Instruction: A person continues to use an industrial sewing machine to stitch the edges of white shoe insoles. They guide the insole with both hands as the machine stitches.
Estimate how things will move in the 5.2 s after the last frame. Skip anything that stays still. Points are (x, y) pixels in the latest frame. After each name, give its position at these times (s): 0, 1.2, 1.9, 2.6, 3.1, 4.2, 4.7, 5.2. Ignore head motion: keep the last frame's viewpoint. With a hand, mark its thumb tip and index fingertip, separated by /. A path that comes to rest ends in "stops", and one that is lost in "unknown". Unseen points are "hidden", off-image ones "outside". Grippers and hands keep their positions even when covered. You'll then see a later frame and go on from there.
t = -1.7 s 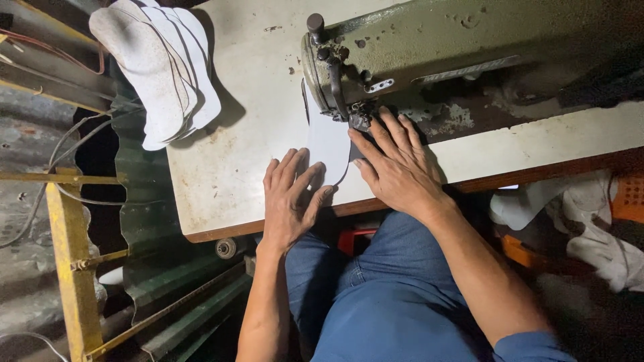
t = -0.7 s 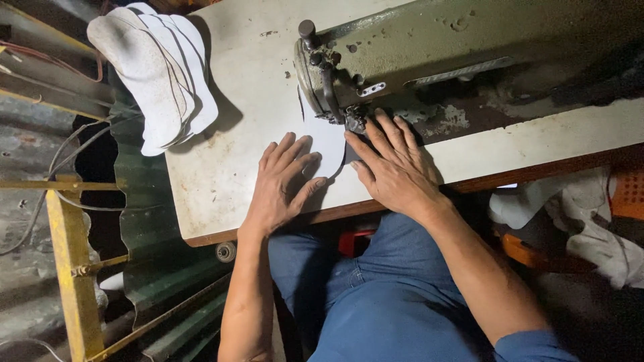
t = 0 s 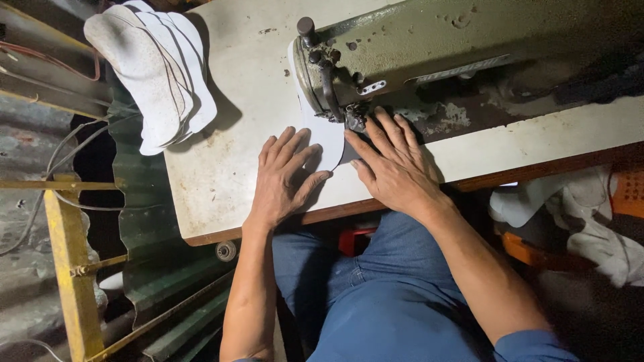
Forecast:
white shoe insole: (316, 113) (305, 99) (300, 95) (297, 90) (293, 92) (291, 92) (288, 96) (281, 107)
left hand: (330, 174)/(319, 146) (337, 166)/(319, 137) (338, 157)/(320, 125) (343, 155)/(325, 120) (336, 151)/(328, 121) (339, 142)/(318, 113) (333, 142)/(319, 118) (338, 141)/(313, 116)

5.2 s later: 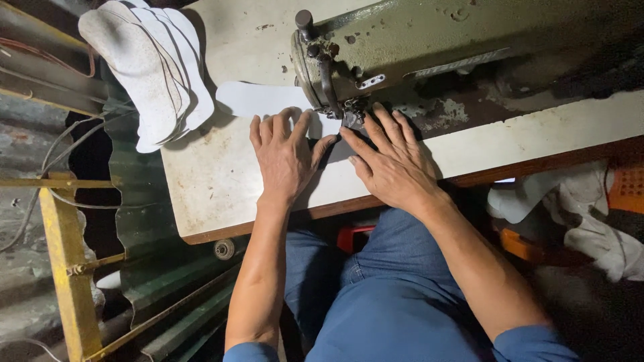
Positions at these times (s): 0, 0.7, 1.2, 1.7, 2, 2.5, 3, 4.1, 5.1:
white shoe insole: (277, 105) (276, 118) (281, 136) (299, 151) (314, 162) (321, 171) (331, 169) (330, 157) (325, 145)
left hand: (334, 138)/(310, 113) (322, 139)/(305, 115) (309, 147)/(298, 124) (317, 181)/(312, 153) (331, 204)/(327, 180) (332, 239)/(327, 215) (357, 235)/(352, 219) (358, 219)/(341, 203) (356, 204)/(342, 189)

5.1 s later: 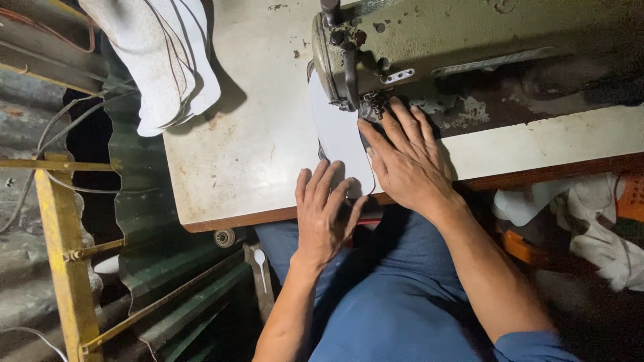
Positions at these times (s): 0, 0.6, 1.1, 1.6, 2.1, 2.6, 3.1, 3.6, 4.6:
white shoe insole: (338, 134) (338, 127) (335, 122) (333, 116) (333, 113) (330, 108) (324, 98) (322, 88) (315, 75)
left hand: (367, 198)/(353, 181) (364, 189)/(359, 175) (359, 184)/(359, 172) (355, 179)/(355, 167) (351, 176)/(352, 162) (349, 169)/(350, 157) (348, 163)/(340, 145) (349, 156)/(330, 115) (345, 144)/(328, 105)

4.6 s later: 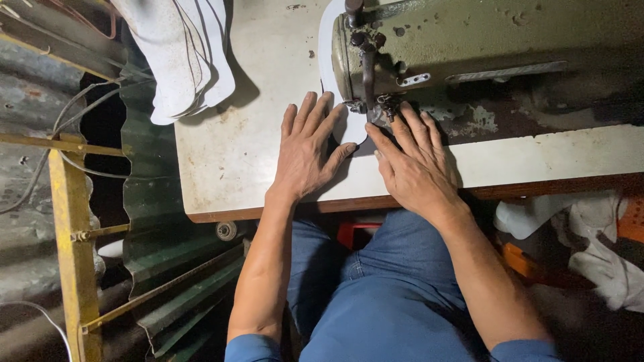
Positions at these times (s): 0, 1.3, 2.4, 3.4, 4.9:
white shoe insole: (332, 75) (326, 59) (309, 79) (305, 130) (358, 160)
left hand: (357, 146)/(342, 105) (362, 133)/(341, 96) (357, 138)/(334, 106) (361, 162)/(337, 136) (367, 215)/(355, 189)

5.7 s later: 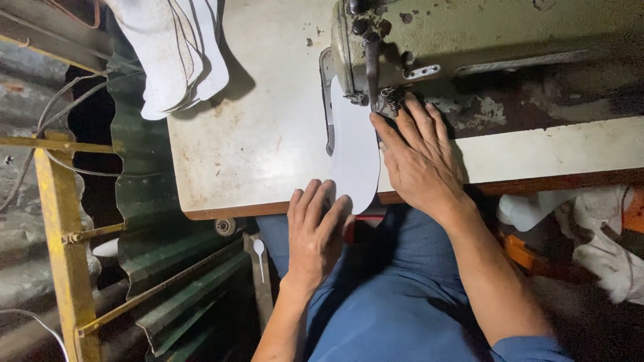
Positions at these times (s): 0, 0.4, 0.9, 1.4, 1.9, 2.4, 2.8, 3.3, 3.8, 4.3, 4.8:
white shoe insole: (354, 146) (354, 143) (351, 139) (350, 132) (348, 126) (346, 120) (345, 116) (346, 111) (344, 103) (341, 96) (339, 90)
left hand: (353, 216)/(348, 199) (353, 212)/(344, 194) (351, 208)/(343, 189) (340, 202)/(338, 182) (337, 197)/(334, 175) (332, 190)/(330, 168) (334, 184)/(330, 164) (338, 179)/(334, 160) (340, 174)/(334, 155) (341, 169)/(334, 152) (341, 163)/(333, 144)
right hand: (384, 145)/(373, 119) (382, 146)/(373, 118) (381, 146)/(373, 119) (382, 146)/(373, 119) (383, 145)/(372, 119) (381, 146)/(372, 119) (382, 145)/(372, 119) (371, 150)/(371, 118) stops

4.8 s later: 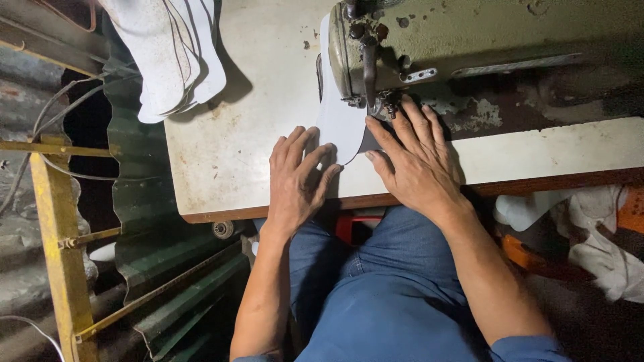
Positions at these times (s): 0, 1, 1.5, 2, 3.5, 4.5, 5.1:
white shoe insole: (336, 95) (333, 79) (330, 74) (326, 76) (315, 79) (301, 90) (297, 117)
left hand: (339, 166)/(331, 147) (341, 159)/(334, 136) (344, 156)/(337, 134) (340, 155)/(335, 135) (354, 155)/(340, 105) (352, 147)/(332, 111) (349, 160)/(319, 125)
right hand: (369, 154)/(369, 121) (369, 153)/(368, 120) (371, 152)/(369, 121) (432, 290)/(412, 264) (363, 166)/(363, 135) (368, 164)/(366, 132) (369, 163)/(367, 132)

